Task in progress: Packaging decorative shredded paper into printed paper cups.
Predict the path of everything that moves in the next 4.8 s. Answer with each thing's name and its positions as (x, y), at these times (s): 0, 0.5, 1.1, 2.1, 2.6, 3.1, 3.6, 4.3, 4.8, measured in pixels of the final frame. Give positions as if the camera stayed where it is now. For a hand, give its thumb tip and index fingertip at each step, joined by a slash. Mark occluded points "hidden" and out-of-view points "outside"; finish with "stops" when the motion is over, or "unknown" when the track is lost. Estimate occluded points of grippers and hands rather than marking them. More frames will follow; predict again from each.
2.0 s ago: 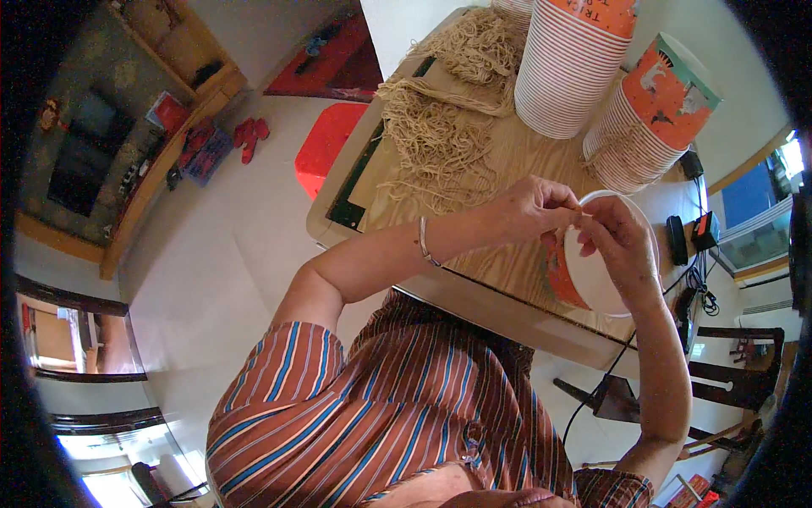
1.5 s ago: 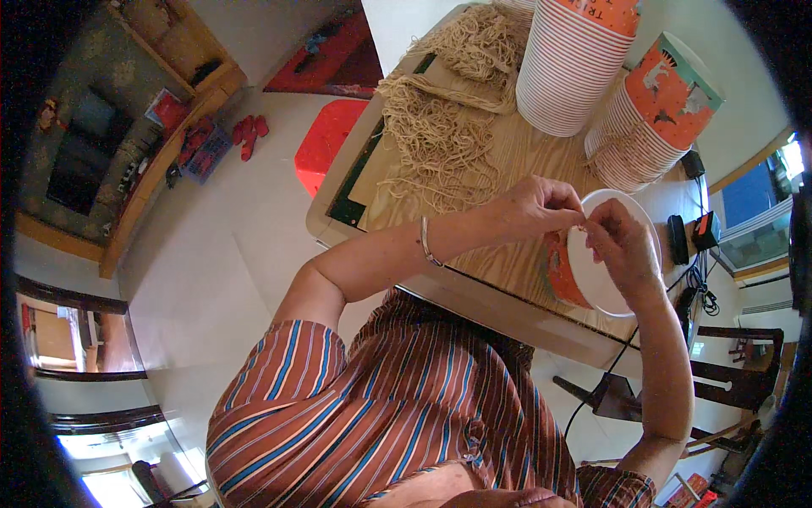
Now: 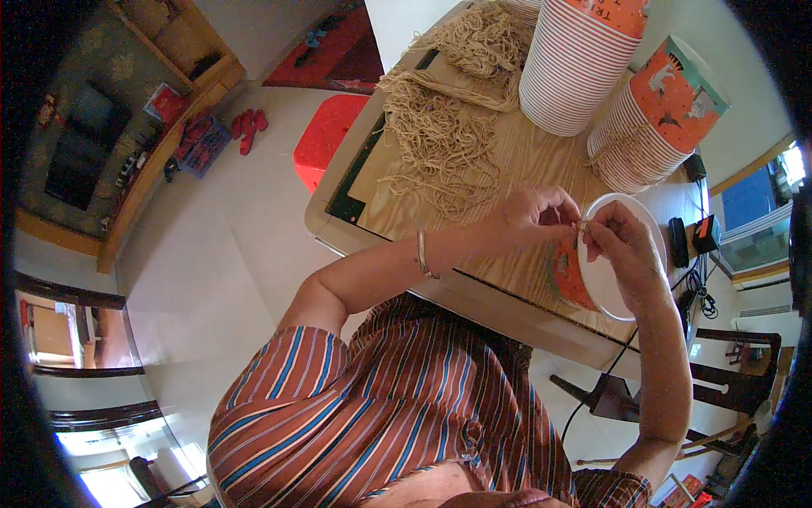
orange printed paper cup: (601, 260) (602, 262) (606, 265) (603, 264) (601, 264) (604, 266) (606, 263) (620, 269) (621, 286)
piece of twine: (581, 226) (586, 227) (588, 234) (581, 232) (587, 233) (590, 231) (595, 233) (604, 227) (590, 233)
left hand: (572, 236)/(573, 222) (567, 236)/(565, 230) (573, 239)/(573, 224) (571, 242)/(565, 234) (578, 238)/(576, 229) (578, 241)/(576, 234) (573, 240)/(573, 234) (595, 254)/(595, 239) (585, 238)/(584, 233)
right hand: (590, 225)/(592, 232) (602, 224)/(604, 230) (602, 228)/(603, 236) (598, 227)/(598, 229) (596, 225)/(599, 230) (602, 230)/(605, 229) (619, 241)/(624, 248) (618, 229)/(622, 234) (669, 212)/(669, 217)

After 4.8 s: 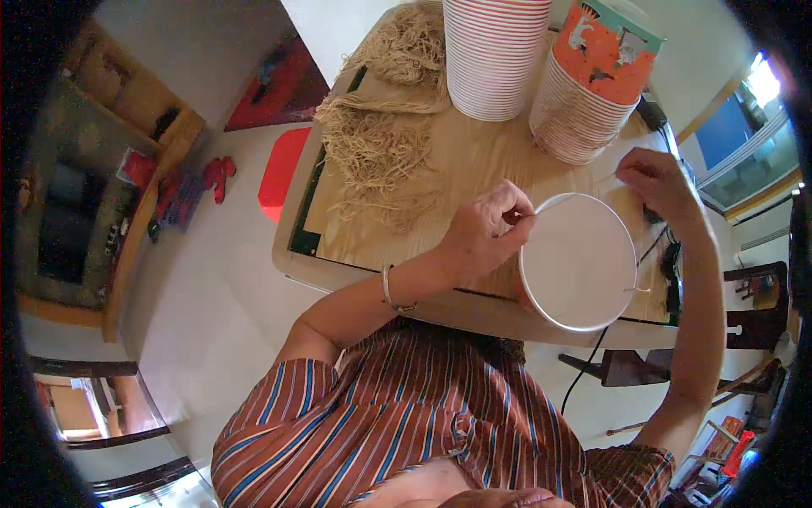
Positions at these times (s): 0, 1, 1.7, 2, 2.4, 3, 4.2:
orange printed paper cup: (577, 262) (571, 268) (626, 217) (709, 11) outside outside (621, 37)
left hand: (530, 222)/(527, 217) (525, 229)/(522, 218) (568, 201)/(571, 181) (657, 2)/outside outside (572, 13)/(577, 1) (566, 69)/(575, 58)
right hand: (621, 172)/(622, 177) (627, 283)/(631, 295) (673, 265)/(677, 265) (756, 99)/(756, 90) (684, 20)/(688, 25) (658, 50)/(661, 49) (650, 72)/(646, 55)

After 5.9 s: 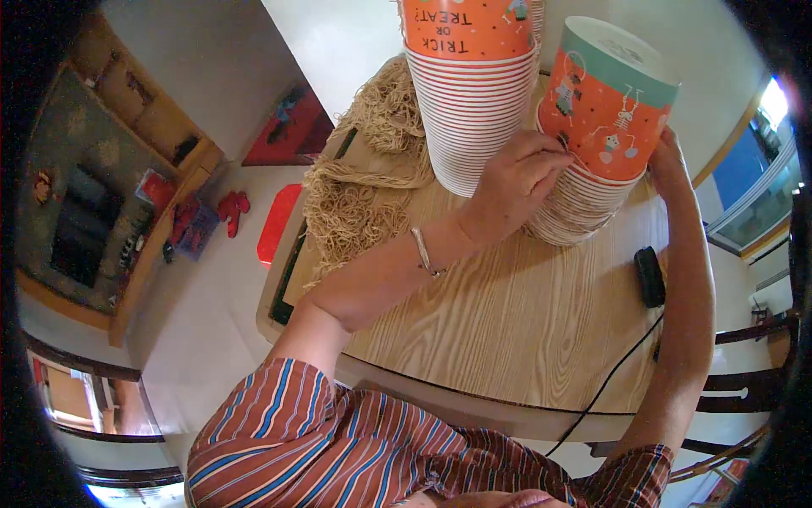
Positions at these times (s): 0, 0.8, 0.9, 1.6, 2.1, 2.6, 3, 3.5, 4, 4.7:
orange printed paper cup: (606, 104) (599, 95) (599, 95) (604, 93) (614, 99) (602, 103) (606, 131) stops
short stack of paper cups with twine handles: (577, 203) (577, 203) (577, 203) (563, 189) (580, 194) (572, 199) stops
orange printed paper cup: (467, 25) (467, 25) (467, 25) (467, 25) (467, 25) (467, 25) (467, 25) (467, 25) (474, 12) outside
left hand: (556, 170)/(564, 161) (496, 168)/(505, 150) (502, 175)/(510, 154) (528, 159)/(536, 142) (527, 158)/(529, 136) (550, 145)/(547, 113) (536, 140)/(534, 114) (483, 61)/(459, 11) outside outside
right hand: (637, 120)/(628, 109) (651, 148)/(645, 134) (648, 162)/(644, 143) (620, 187)/(620, 168) (649, 186)/(645, 175) (647, 162)/(643, 138) (656, 182)/(650, 167) (529, 273)/(525, 273) (506, 178)/(509, 143) outside

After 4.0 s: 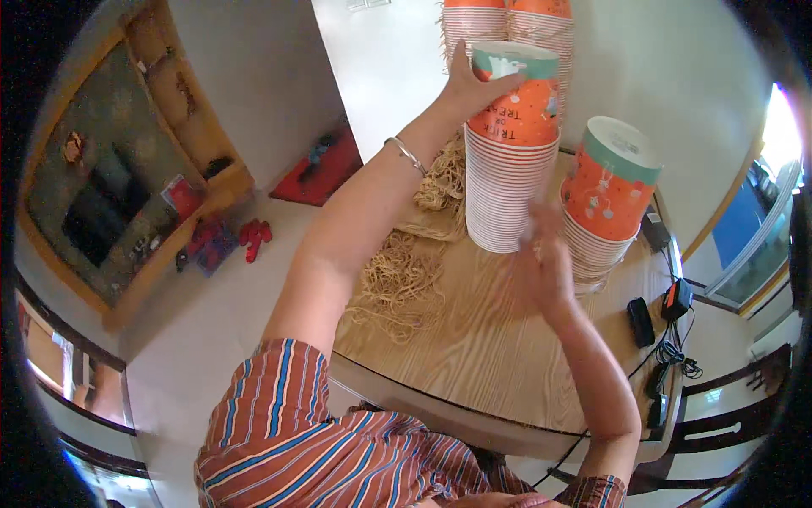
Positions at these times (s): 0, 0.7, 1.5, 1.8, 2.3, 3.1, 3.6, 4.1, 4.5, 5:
orange printed paper cup: (514, 95) (531, 36) (513, 227) (531, 321) (543, 330) (528, 343) (509, 370) stops
piece of twine: hidden hidden hidden hidden hidden (387, 324) (430, 302) (451, 290) (475, 337) (510, 332)
left hand: (525, 83)/(462, 43) (528, 19)/outside (437, 174)/(495, 178) (437, 277)/(456, 283) (368, 327)/(369, 318) (378, 328)/(378, 322) (395, 304)/(394, 297) (440, 293)/(445, 282) (450, 305)/(456, 294) (436, 243)/(437, 241)
right hand: (528, 241)/(534, 211) (552, 67)/(571, 29) (588, 279)/(574, 223) (581, 290)/(576, 256) (562, 296)/(566, 271) (547, 308)/(548, 297) (483, 316)/(478, 300) (447, 303)/(447, 299) (509, 296)/(509, 298) (555, 366)/(551, 365)

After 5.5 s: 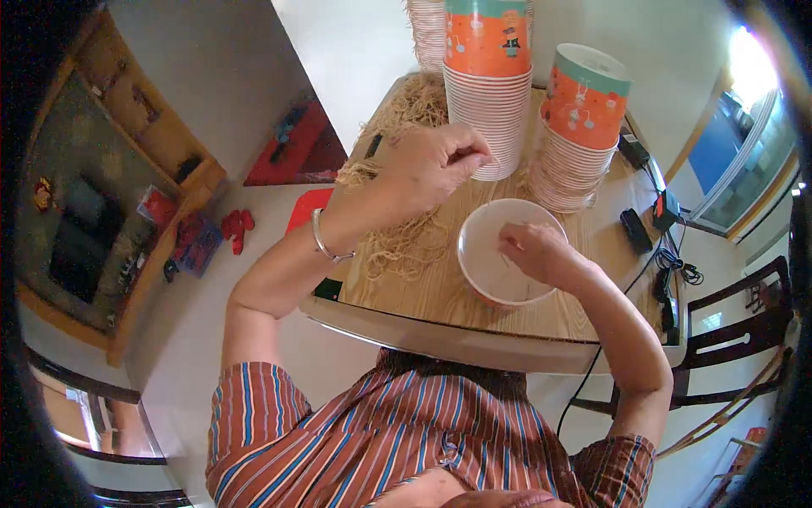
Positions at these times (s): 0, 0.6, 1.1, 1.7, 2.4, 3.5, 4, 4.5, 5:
piece of twine: (505, 264) (495, 272) (487, 266) (488, 272) (497, 274) (495, 279) (487, 274) (484, 280) (482, 279)
left hand: (478, 162)/(480, 158) (492, 230)/(491, 220) (484, 222)/(483, 213) (485, 191)/(471, 222) (478, 213)/(476, 225) (480, 225)/(476, 228) (479, 223)/(473, 228) (476, 235)/(472, 234) (470, 261)/(468, 252)
right hand: (510, 242)/(511, 244) (496, 231)/(491, 209) (500, 225)/(502, 222) (508, 220)/(503, 218) (498, 227)/(499, 227) (490, 237)/(495, 219) (497, 232)/(499, 226) (495, 243)/(499, 234) (494, 260)/(496, 254)

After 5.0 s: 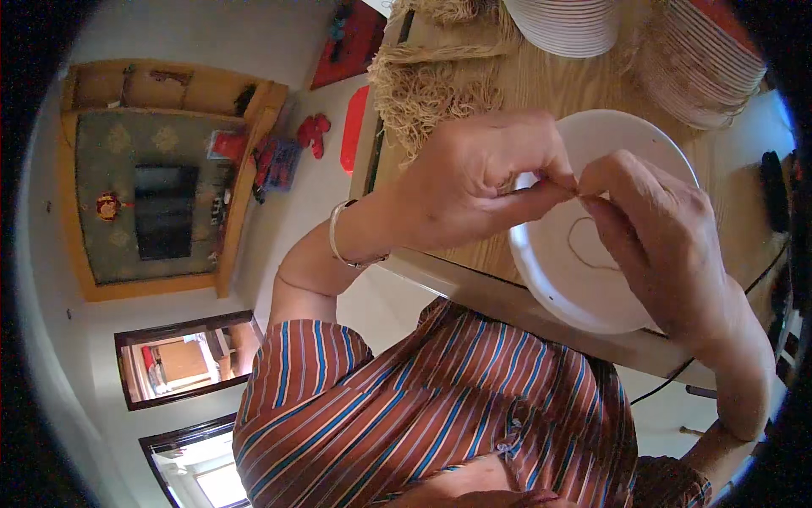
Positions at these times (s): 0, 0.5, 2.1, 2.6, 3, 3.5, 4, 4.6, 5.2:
orange printed paper cup: (601, 222) (601, 222) (625, 254) (625, 253) (625, 256) (622, 249) (612, 247) stops
piece of twine: (577, 235) (576, 236) (577, 239) (580, 238) (559, 266) (566, 279) (575, 296) (569, 274) (572, 267)
left hand: (561, 196)/(558, 184) (549, 188)/(546, 160) (585, 166)/(608, 146) (584, 166)/(604, 141) (585, 169)/(605, 145) (589, 143)/(591, 119) (585, 273)/(557, 240) (568, 239)/(565, 224) (554, 247)/(548, 234)
right hand: (600, 202)/(603, 196) (615, 200)/(620, 198) (553, 291)/(561, 295) (550, 301)/(558, 304) (552, 292)/(559, 293) (569, 279)/(574, 276) (590, 267)/(590, 267) (596, 244)/(603, 233) (599, 238)/(599, 238)

